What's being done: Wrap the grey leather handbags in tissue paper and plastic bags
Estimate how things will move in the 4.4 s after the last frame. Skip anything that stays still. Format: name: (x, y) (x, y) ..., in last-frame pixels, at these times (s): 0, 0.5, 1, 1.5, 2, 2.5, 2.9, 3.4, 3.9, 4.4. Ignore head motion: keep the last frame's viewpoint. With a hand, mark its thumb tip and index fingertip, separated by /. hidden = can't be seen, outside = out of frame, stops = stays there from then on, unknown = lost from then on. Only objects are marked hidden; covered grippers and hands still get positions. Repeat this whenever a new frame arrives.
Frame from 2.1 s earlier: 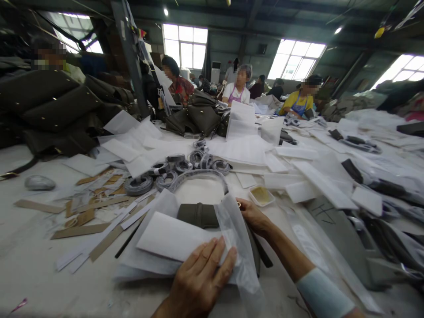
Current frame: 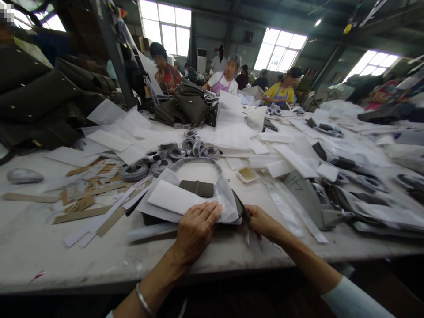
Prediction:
translucent plastic strip: (227, 201) (230, 217) (239, 244) (233, 263) (228, 237) (226, 233) (231, 229) (226, 223) (234, 250) (234, 227)
left hand: (216, 219)/(223, 208) (211, 229)/(223, 217) (208, 222)/(217, 208) (213, 222)/(224, 210) (210, 224)/(221, 211) (210, 222)/(220, 209) (216, 221)/(224, 210) (217, 223)/(223, 215) (219, 227)/(227, 216) (219, 226)/(230, 214)
right hand: (240, 222)/(238, 222) (235, 228)/(236, 229) (235, 225)/(239, 230) (224, 266)/(227, 276) (228, 227)/(218, 217) (224, 219)/(220, 217) (233, 216)/(229, 213) (228, 226)/(220, 233) (246, 266)/(242, 261) (234, 259)/(227, 262)

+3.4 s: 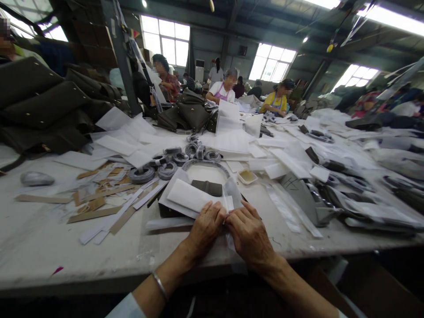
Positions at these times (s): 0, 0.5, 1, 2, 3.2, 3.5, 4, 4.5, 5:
translucent plastic strip: (232, 216) (239, 240) (238, 221) (238, 217) (238, 213) (236, 219) (236, 217) (236, 214) (231, 210)
left hand: (222, 219)/(227, 211) (224, 222)/(231, 213) (224, 222)/(233, 210) (226, 223)/(235, 214) (232, 226)/(232, 212) (216, 226)/(231, 213) (227, 217)/(233, 219) (223, 222)/(231, 223) (229, 220)/(229, 215)
right hand: (233, 220)/(226, 227) (251, 254)/(246, 251) (239, 250)/(233, 253) (230, 187)/(224, 184) (232, 232)/(228, 214) (238, 228)/(226, 224) (239, 230)/(232, 225) (238, 222)/(231, 216) (233, 215)/(228, 215)

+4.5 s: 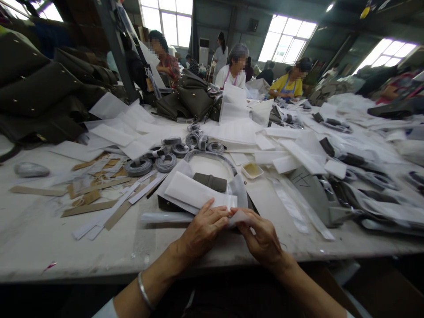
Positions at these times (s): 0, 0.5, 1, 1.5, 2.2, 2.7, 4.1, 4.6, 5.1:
translucent plastic strip: (237, 215) (233, 209) (232, 202) (232, 201) (238, 223) (232, 199) (236, 198) stops
left hand: (222, 223)/(231, 224) (230, 220)/(230, 215) (231, 215)/(227, 220) (222, 208)/(227, 210) (232, 222)/(229, 218) (222, 223)/(229, 192) (232, 221)/(240, 211) stops
right hand: (240, 224)/(231, 217) (234, 216)/(228, 215) (233, 202)/(233, 208) (235, 202)/(231, 204) (251, 239)/(235, 238) (235, 201)/(232, 205) (311, 184)/(308, 185) (340, 196)/(339, 201) (361, 222)/(361, 226)

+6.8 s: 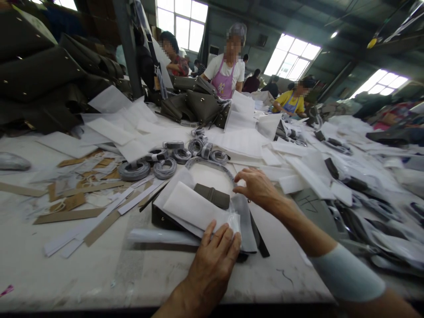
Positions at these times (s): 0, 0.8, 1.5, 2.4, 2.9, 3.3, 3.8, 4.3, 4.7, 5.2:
grey leather handbag with white padding: (204, 213) (201, 215) (220, 229) (219, 232) (219, 230) (222, 231) (222, 228) stops
translucent plastic strip: (237, 218) (253, 233) stops
left hand: (233, 252)/(242, 237) (190, 210)/(191, 198) (200, 262)/(204, 238) (188, 267)/(203, 243) (178, 260)/(194, 244) (177, 238)/(183, 224) (173, 214)/(180, 200) (174, 213)/(183, 205) (175, 279)/(195, 252) (176, 264)/(196, 240)
right hand: (234, 192)/(233, 184) (214, 239)/(210, 219) (197, 262)/(202, 229) (203, 267)/(198, 272) (207, 259)/(193, 239) (205, 261)/(194, 238) (206, 259)/(194, 238) (206, 260)/(192, 241) (203, 265)/(191, 244) (198, 260)/(191, 236)

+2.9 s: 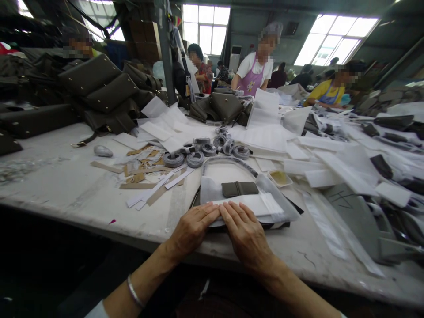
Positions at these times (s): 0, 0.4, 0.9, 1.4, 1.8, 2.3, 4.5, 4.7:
grey leather handbag with white padding: (241, 203) (243, 204) (244, 204) (244, 204) (242, 203) (245, 203) (231, 205) (232, 206)
left hand: (209, 220)/(221, 211) (208, 203)/(212, 196) (204, 191)/(208, 181) (205, 189)/(211, 184) (207, 232)/(222, 216) (208, 223)/(222, 209) (194, 218)/(207, 206) (193, 219)/(206, 205)
right hand: (231, 223)/(220, 208) (230, 225)/(221, 207) (231, 224)/(221, 207) (230, 225)/(219, 209) (228, 227)/(218, 212) (224, 224)/(219, 206) (322, 216)/(320, 218) (325, 216)/(319, 217)

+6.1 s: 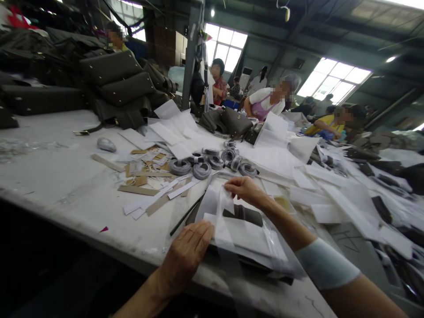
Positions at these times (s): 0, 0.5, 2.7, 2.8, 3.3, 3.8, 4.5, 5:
grey leather handbag with white padding: (238, 231) (238, 227) (231, 188) (225, 186) (217, 183) (244, 226) (247, 227) (248, 231)
translucent plastic strip: (224, 234) (229, 234) (178, 226) (176, 224) (185, 228) (219, 251) (217, 254) (213, 262)
left hand: (204, 240)/(215, 227) (204, 241)/(220, 230) (179, 221)/(176, 203) (180, 219)/(175, 201) (185, 217)/(177, 199) (210, 242)/(222, 228) (209, 241)/(223, 229) (210, 245)/(224, 234)
right hand: (225, 187)/(225, 192) (223, 180)/(222, 175) (210, 203)/(207, 199) (217, 205)/(209, 203) (209, 235)/(204, 240) (202, 261)/(201, 276) (197, 308)/outside outside

